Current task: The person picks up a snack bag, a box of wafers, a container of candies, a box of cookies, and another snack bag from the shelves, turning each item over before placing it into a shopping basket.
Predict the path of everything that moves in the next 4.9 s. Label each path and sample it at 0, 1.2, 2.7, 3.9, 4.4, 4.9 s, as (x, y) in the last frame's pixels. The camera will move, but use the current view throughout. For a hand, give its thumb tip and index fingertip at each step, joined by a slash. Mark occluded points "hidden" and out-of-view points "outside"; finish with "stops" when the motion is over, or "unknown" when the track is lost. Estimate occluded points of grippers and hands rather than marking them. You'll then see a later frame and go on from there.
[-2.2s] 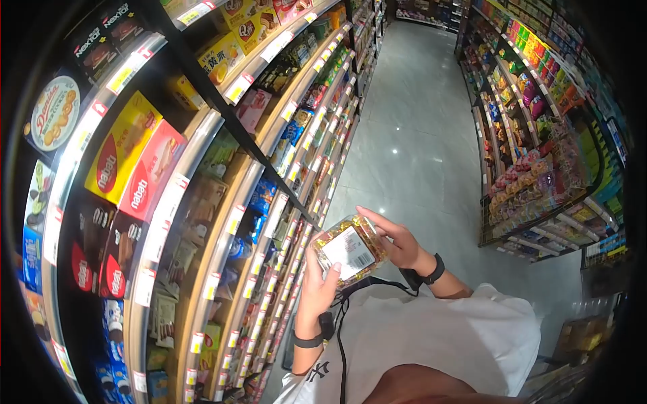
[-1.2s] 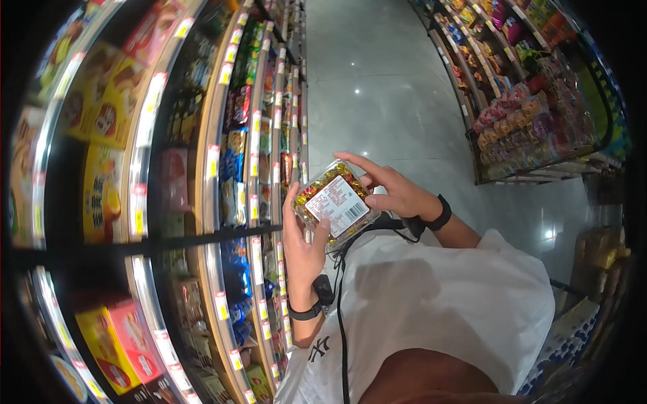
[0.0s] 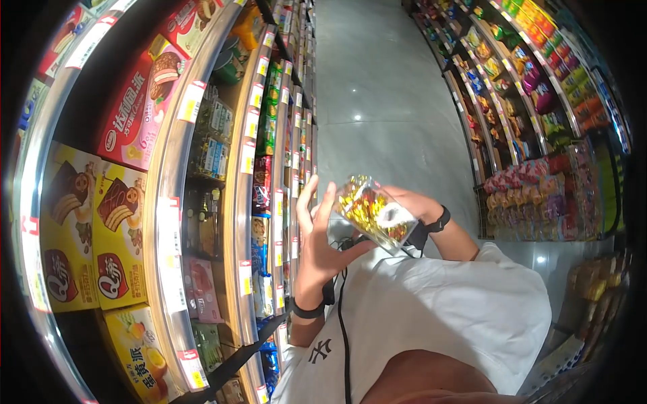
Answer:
clear plastic container of gold-wrapped candies: (375, 213) (277, 70) (228, 93) hidden hidden hidden
left hand: (372, 240)/(328, 180) (278, 86)/(250, 74) (248, 129)/(226, 132) (470, 272)/(463, 277) (459, 316)/(452, 320) (470, 329)/(464, 333)
right hand: (371, 189)/(356, 201) (302, 73)/(288, 56) (237, 83)/(237, 80) (395, 265)/(392, 271) (391, 314)/(388, 319) (416, 329)/(413, 331)

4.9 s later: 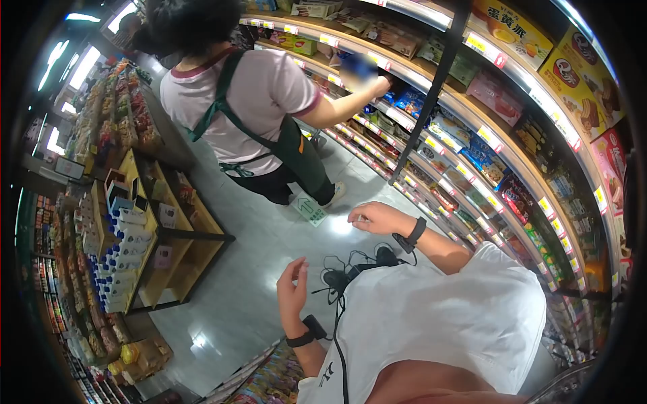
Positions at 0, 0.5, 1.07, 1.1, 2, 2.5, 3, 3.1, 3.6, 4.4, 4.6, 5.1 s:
blue Oreo cookie box: hidden hidden (277, 131) (277, 131) (277, 131) (277, 131) (277, 131) (277, 131) (277, 128) (211, 78) (192, 83) (209, 114)
left hand: (304, 268)/(303, 259) (238, 298)/(239, 290) (221, 240)/(224, 235) (219, 233)/(222, 228) (171, 158)/(174, 157) (185, 121)/(188, 120) (206, 124)/(208, 129) (208, 130)/(210, 137) (208, 140)/(211, 144) (182, 96)/(186, 97) (180, 88)/(184, 86) (199, 108)/(207, 100)
right hand: (356, 225)/(352, 221) (265, 264)/(264, 259) (250, 201)/(251, 199) (250, 195)/(251, 193) (206, 127)/(209, 128) (221, 101)/(225, 103) (252, 106)/(253, 110) (262, 122)/(262, 126) (268, 134)/(272, 141) (209, 80)/(216, 78) (193, 81)/(200, 77) (198, 128)/(212, 119)

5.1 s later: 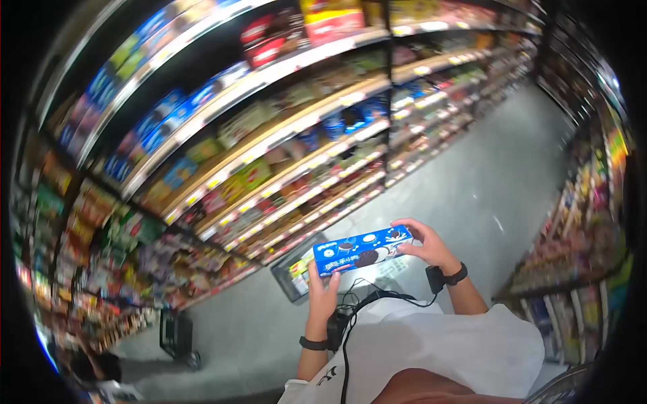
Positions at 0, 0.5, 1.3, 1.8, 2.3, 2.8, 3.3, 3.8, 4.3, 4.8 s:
blue Oreo cookie box: (363, 250) (449, 217) (406, 141) (418, 149) (406, 195) (400, 264) (404, 279) stops
left hand: (338, 272)/(325, 260) (429, 232)/(418, 216) (395, 150)/(379, 140) (424, 156)/(400, 151) (414, 208)/(370, 201) (383, 294)/(378, 291) (394, 312)/(383, 307) (405, 314)/(390, 318) (404, 313)/(391, 315) (406, 312)/(386, 312)
right hand: (398, 249)/(394, 226) (475, 220)/(474, 204) (429, 134)/(424, 126) (431, 133)/(422, 132) (420, 170)/(410, 170) (429, 221)/(416, 231) (427, 226)/(418, 244) (421, 224)/(419, 246) (423, 224)/(419, 246) (423, 226)/(411, 242)

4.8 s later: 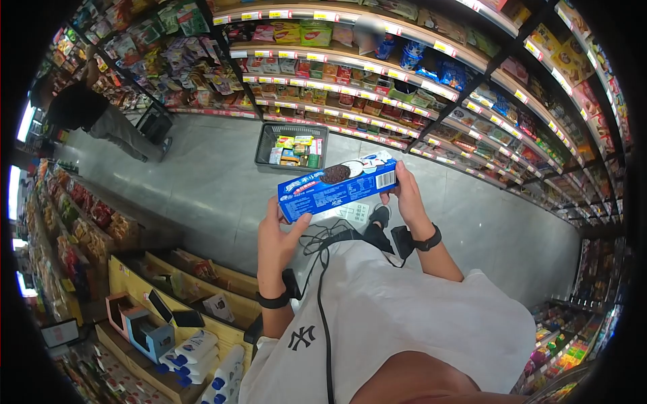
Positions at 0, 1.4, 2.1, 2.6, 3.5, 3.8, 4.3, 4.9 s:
blue Oreo cookie box: (338, 187) (457, 154) (343, 204) (384, 225) (482, 296) (484, 277) (478, 222) (471, 201)
left hand: (308, 214)/(294, 199) (435, 163)/(432, 120) (314, 222)/(294, 189) (350, 236)/(329, 193) (462, 301)/(484, 261) (458, 283)/(477, 242) (440, 233)/(445, 183) (431, 214)/(429, 162)
right hand: (397, 161)/(375, 166) (478, 166)/(478, 149) (376, 206)/(381, 173) (414, 236)/(424, 203) (491, 308)/(498, 294) (497, 288)/(502, 274) (507, 236)/(511, 211) (521, 215)/(507, 188)

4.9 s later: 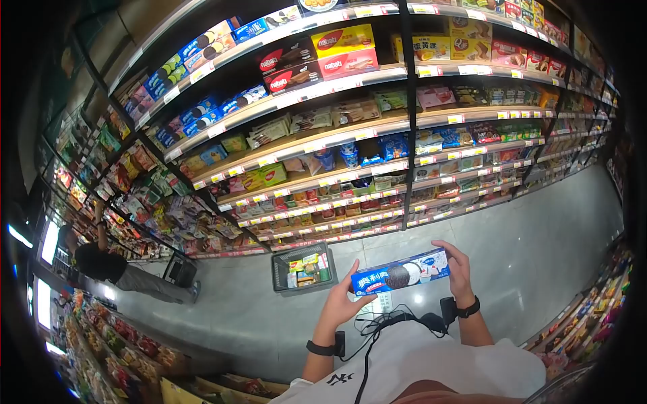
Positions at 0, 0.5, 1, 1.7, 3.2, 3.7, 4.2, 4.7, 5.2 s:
blue Oreo cookie box: (400, 274) (451, 261) (446, 278) (318, 323) (201, 166) (198, 114) stops
left hand: (375, 298)/(356, 259) (428, 283)/(409, 248) (427, 289)/(418, 290) (278, 340)/(294, 349) (198, 235)/(196, 225) (185, 234)/(188, 227) (184, 235)/(187, 229) (188, 240)/(190, 233) (219, 248)/(220, 240)
right hand: (451, 260)/(435, 242) (495, 246)/(482, 243) (487, 254)/(487, 272) (351, 296)/(350, 313) (204, 162)/(209, 142) (202, 110)/(208, 98) (204, 110)/(216, 93) (204, 111)/(218, 94) (317, 187)/(325, 179)

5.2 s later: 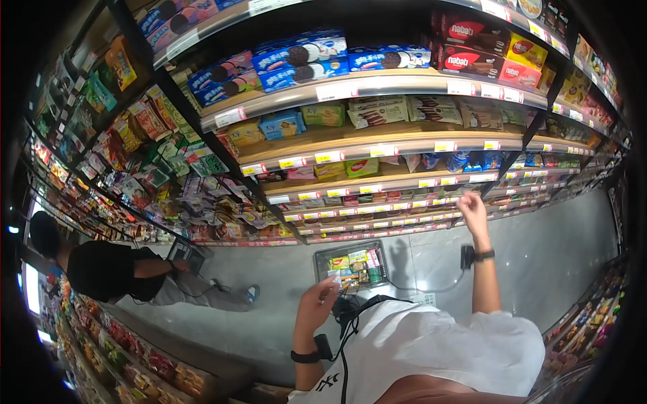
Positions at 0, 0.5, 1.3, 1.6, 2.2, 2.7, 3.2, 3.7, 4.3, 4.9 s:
blue Oreo cookie box: (301, 55) (301, 55) (301, 55) (303, 57) (342, 43) (348, 44) (354, 44) (360, 45) stops
left hand: (336, 290)/(333, 276) (392, 281)/(391, 270) (302, 278)/(302, 269) (312, 262)/(310, 254) (335, 237)/(333, 227) (329, 242)/(331, 236) (300, 256)/(303, 250) (303, 250)/(305, 244) (298, 257)/(301, 252) (290, 272)/(292, 265)
right hand: (457, 202)/(463, 192) (464, 254)/(464, 249) (336, 60)/(357, 35) (340, 47)/(354, 33) (372, 36)/(376, 18) (376, 58)/(357, 27) (371, 56)/(363, 37) (376, 60)/(372, 26) (314, 49)/(319, 19) (321, 49)/(303, 27)

